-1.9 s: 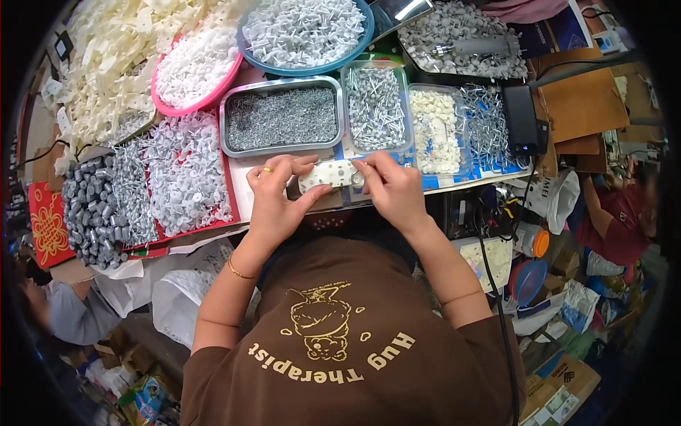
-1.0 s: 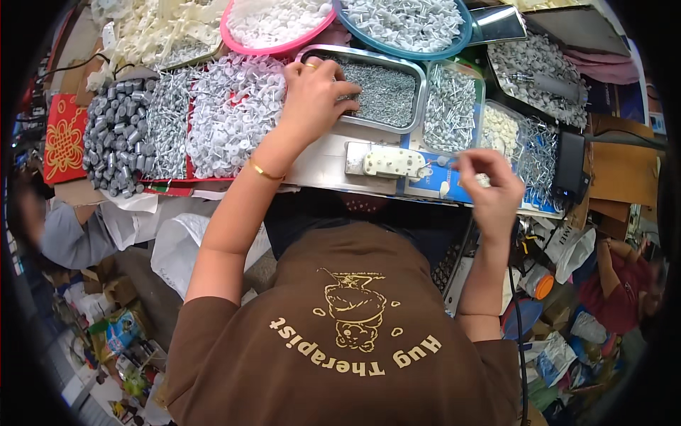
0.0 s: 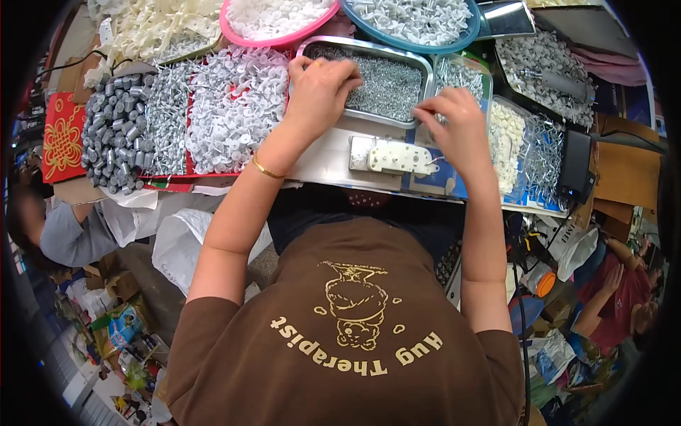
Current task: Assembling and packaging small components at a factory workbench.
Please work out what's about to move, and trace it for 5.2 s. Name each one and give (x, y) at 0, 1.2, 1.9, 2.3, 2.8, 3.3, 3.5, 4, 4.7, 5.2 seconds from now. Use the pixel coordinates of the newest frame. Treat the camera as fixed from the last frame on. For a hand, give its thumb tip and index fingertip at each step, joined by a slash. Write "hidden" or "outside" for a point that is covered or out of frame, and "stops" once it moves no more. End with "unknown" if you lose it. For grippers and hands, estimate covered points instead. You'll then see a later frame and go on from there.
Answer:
cream plastic gearbox with perforated cover: (401, 158) (401, 158) (401, 158) (401, 158) (408, 159) (402, 158) (404, 157) (404, 157) (415, 159) (415, 161)
grey electric screwdriver: (563, 83) (563, 83) (563, 83) (563, 83) (563, 83) (563, 83) (566, 82) (590, 78) (557, 158) (540, 165)
left hand: (359, 82)/(356, 81) (378, 168)/(368, 167) (369, 100)/(360, 99) (359, 88)/(354, 87) (405, 181)/(398, 170) (393, 173)/(402, 162) (392, 167)/(396, 154) (371, 96)/(365, 92) (421, 178)/(416, 170) (422, 175)/(426, 156)
right hand: (419, 110)/(424, 105) (424, 120)/(424, 115) (397, 107)/(406, 102) (407, 94)/(412, 89) (424, 149)/(433, 150) (553, 89)/(556, 87) (551, 64)/(559, 68) (558, 62)/(580, 85) (536, 137)/(503, 127) (477, 143)/(476, 142)

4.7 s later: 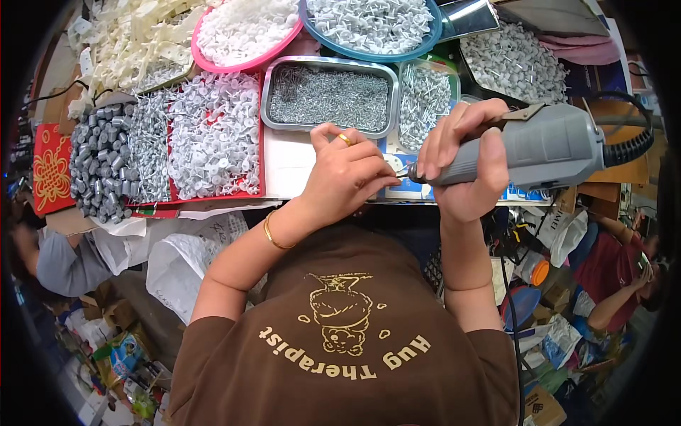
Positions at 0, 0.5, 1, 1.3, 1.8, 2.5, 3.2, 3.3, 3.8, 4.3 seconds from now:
cream plastic gearbox with perforated cover: (387, 167) (388, 169) (386, 171) (378, 170) (365, 165) (368, 166) (370, 167) (358, 164) hidden hidden
grey electric screwdriver: (516, 149) (502, 158) (493, 137) (491, 148) (443, 150) (365, 145) (546, 73) (564, 67) (522, 60) (522, 60)
left hand: (393, 185)/(387, 178) (395, 182)/(396, 163) (393, 179)/(390, 155) (367, 183)/(370, 154) (363, 189)/(348, 160) (345, 182)/(338, 159) (348, 181)/(350, 159) (333, 176)/(329, 149) (150, 275)/(151, 271) (153, 117)/(151, 111)
right hand: (495, 131)/(463, 126) (435, 145)/(438, 145) (460, 124)/(438, 124) (455, 130)/(436, 124) (405, 140)/(388, 122) (308, 181)/(314, 148) (516, 47)/(505, 46) (552, 45)/(555, 59) (534, 117)/(538, 120) (518, 130)/(520, 129)

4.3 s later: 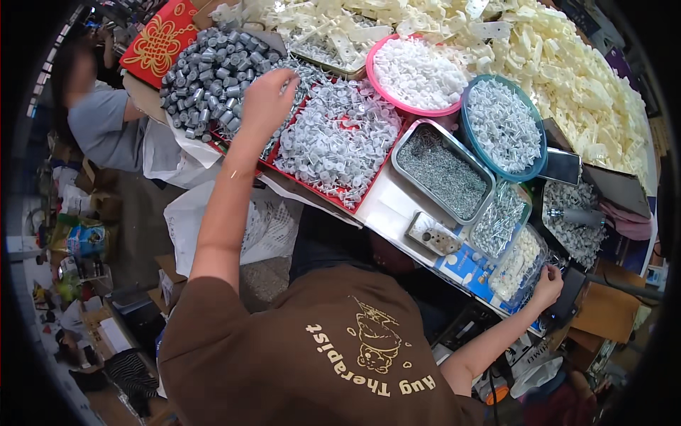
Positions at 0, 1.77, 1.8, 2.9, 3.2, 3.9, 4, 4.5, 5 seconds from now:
left hand: (295, 83)/(294, 76) (422, 249)/(432, 239) (423, 249)/(432, 239) (435, 253)/(433, 245) (428, 245)/(431, 231) (333, 102)/(323, 93) (334, 105)/(325, 97) (412, 194)/(409, 182) (441, 244)/(440, 239)
right hand: (547, 267)/(549, 267) (488, 249)/(479, 255) (487, 249)/(479, 255) (490, 236)/(498, 240) (496, 222)/(502, 230) (460, 236)/(463, 235) (460, 239)/(464, 239) (452, 248)/(462, 238) (524, 160)/(533, 167)

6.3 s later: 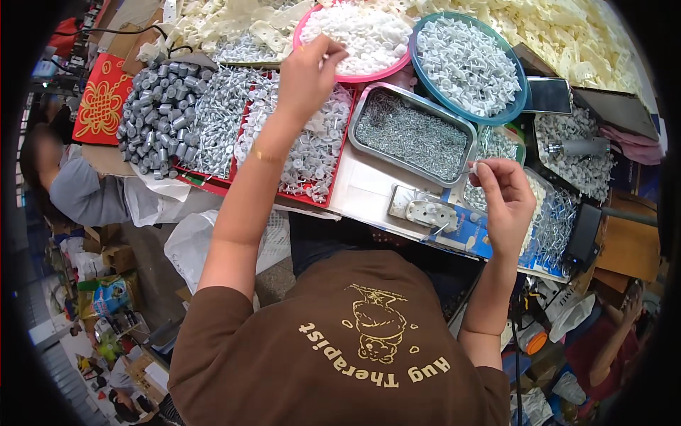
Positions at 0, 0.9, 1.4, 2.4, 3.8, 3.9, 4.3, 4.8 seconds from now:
small pale grey gear on a shaft: (472, 167) (424, 173) hidden hidden hidden hidden hidden hidden
small white plastic gear: (343, 53) (408, 172) hidden hidden hidden hidden hidden hidden
left hand: (345, 59)/(340, 53) (393, 165)/(396, 166) (419, 207)/(417, 200) (247, 46)/(241, 41) (415, 229)/(417, 222) (417, 220)/(414, 215) (328, 147)/(332, 136) (212, 107)/(213, 102)
right hand: (481, 170)/(480, 165) (430, 173)/(433, 171) (419, 134)/(424, 127) (459, 168)/(461, 164) (431, 219)/(425, 204) (432, 216)/(428, 202) (443, 215)/(445, 184) (565, 164)/(568, 166)

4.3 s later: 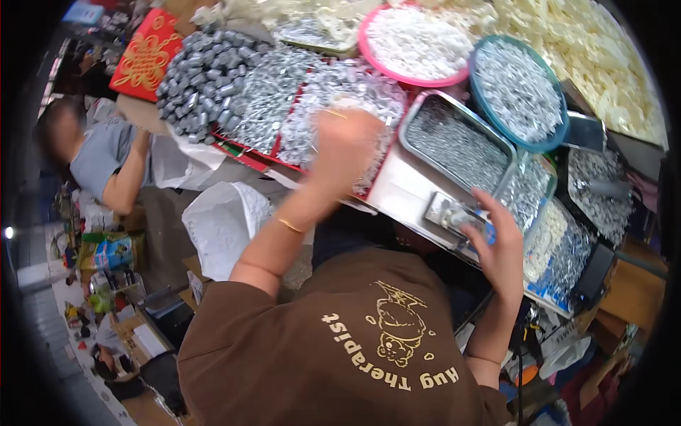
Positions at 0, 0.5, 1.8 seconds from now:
open cream plastic gearbox housing: (466, 222) (448, 219) (440, 212)
left hand: (372, 141)/(377, 131) (257, 84)/(258, 79) (435, 221)/(445, 215)
right hand: (472, 226)/(479, 196) (587, 195)/(590, 198) (459, 227)/(465, 221)

